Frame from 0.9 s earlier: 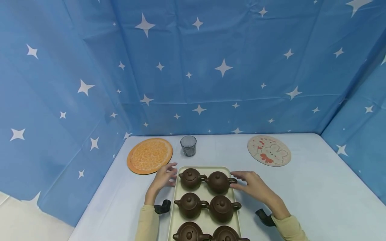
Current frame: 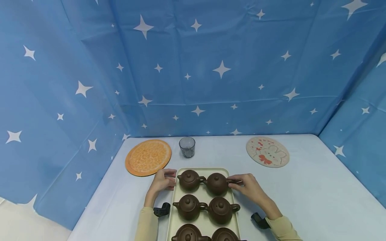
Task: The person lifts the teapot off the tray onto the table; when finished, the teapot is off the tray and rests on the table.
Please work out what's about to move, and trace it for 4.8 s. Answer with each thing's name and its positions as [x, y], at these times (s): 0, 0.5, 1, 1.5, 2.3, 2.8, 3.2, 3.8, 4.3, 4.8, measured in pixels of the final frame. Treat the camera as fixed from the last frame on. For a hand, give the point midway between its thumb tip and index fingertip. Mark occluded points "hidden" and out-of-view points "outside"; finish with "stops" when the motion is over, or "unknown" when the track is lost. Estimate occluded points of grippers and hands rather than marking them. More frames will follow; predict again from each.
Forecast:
brown clay teapot: [217, 183] [216, 184] [217, 183] [221, 182] [249, 174] [271, 173] [280, 175] stops
right hand: [230, 184] [230, 183] [231, 184] [235, 181] [265, 173] [289, 173] [297, 175] [299, 175] [298, 174] [294, 166]

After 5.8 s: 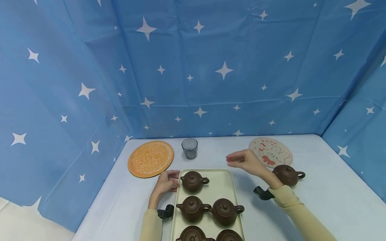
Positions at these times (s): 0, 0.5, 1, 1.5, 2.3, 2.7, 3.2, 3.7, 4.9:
brown clay teapot: [192, 181] [192, 181] [192, 181] [193, 182] [193, 181] [193, 183] [197, 179] [216, 170] [242, 170]
right hand: [230, 162] [211, 171] [204, 180] [204, 183] [205, 182] [204, 181] [209, 176] [229, 168] [256, 168]

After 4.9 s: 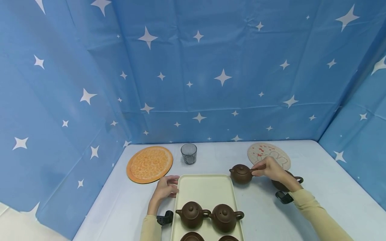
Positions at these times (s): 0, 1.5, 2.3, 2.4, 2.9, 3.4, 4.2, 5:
right hand: [255, 173] [257, 170] [243, 181] [242, 184] [237, 202] [236, 212] [238, 217] [238, 217]

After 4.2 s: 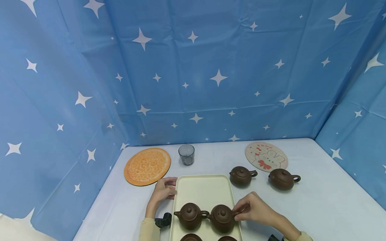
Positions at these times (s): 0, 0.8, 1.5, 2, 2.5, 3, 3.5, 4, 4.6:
brown clay teapot: [222, 218] [222, 217] [227, 215] [243, 204] [269, 200] [286, 201] [295, 203] stops
right hand: [236, 217] [236, 217] [241, 213] [259, 201] [286, 198] [303, 200] [312, 202] stops

